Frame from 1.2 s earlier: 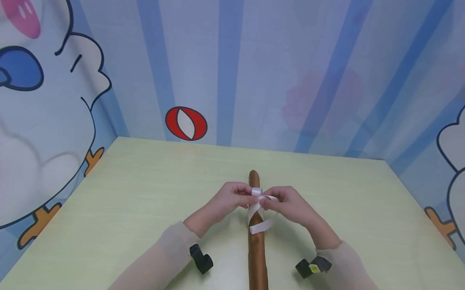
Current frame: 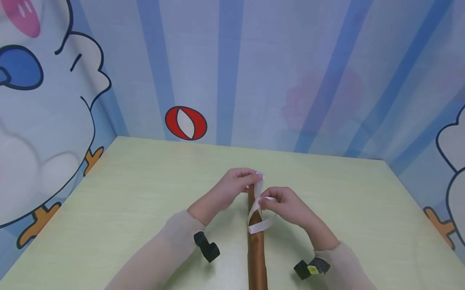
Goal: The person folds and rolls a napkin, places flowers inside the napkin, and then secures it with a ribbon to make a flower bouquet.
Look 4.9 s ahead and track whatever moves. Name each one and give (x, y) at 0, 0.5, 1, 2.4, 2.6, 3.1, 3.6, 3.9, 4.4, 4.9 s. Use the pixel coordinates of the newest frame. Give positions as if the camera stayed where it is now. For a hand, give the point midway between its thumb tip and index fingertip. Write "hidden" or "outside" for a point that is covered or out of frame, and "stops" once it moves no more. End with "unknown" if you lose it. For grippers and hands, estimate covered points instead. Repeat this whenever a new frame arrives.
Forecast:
left hand: (259, 177) (258, 185) (257, 198) stops

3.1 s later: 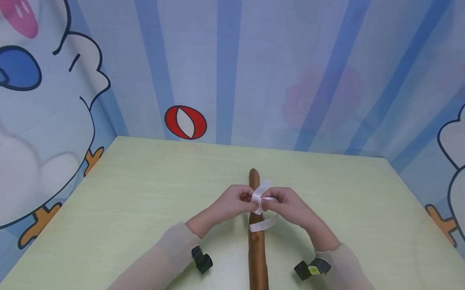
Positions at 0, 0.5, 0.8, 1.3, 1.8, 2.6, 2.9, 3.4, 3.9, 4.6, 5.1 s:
pale pink satin ribbon: (259, 200) (259, 199) (259, 200) (259, 200) (259, 200) (259, 201) (260, 201) (260, 201) (258, 200) (258, 208) (257, 214)
left hand: (256, 200) (256, 199) (256, 199) (256, 199) (255, 199) (253, 197) (249, 191) (246, 191) (242, 190) (229, 196) (217, 200)
right hand: (259, 199) (259, 199) (259, 199) (259, 199) (258, 199) (261, 200) (263, 200) (265, 200) (273, 199) (281, 209) (285, 214)

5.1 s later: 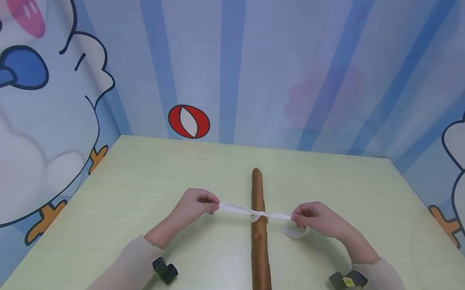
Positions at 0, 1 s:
left hand: (220, 199) (210, 202)

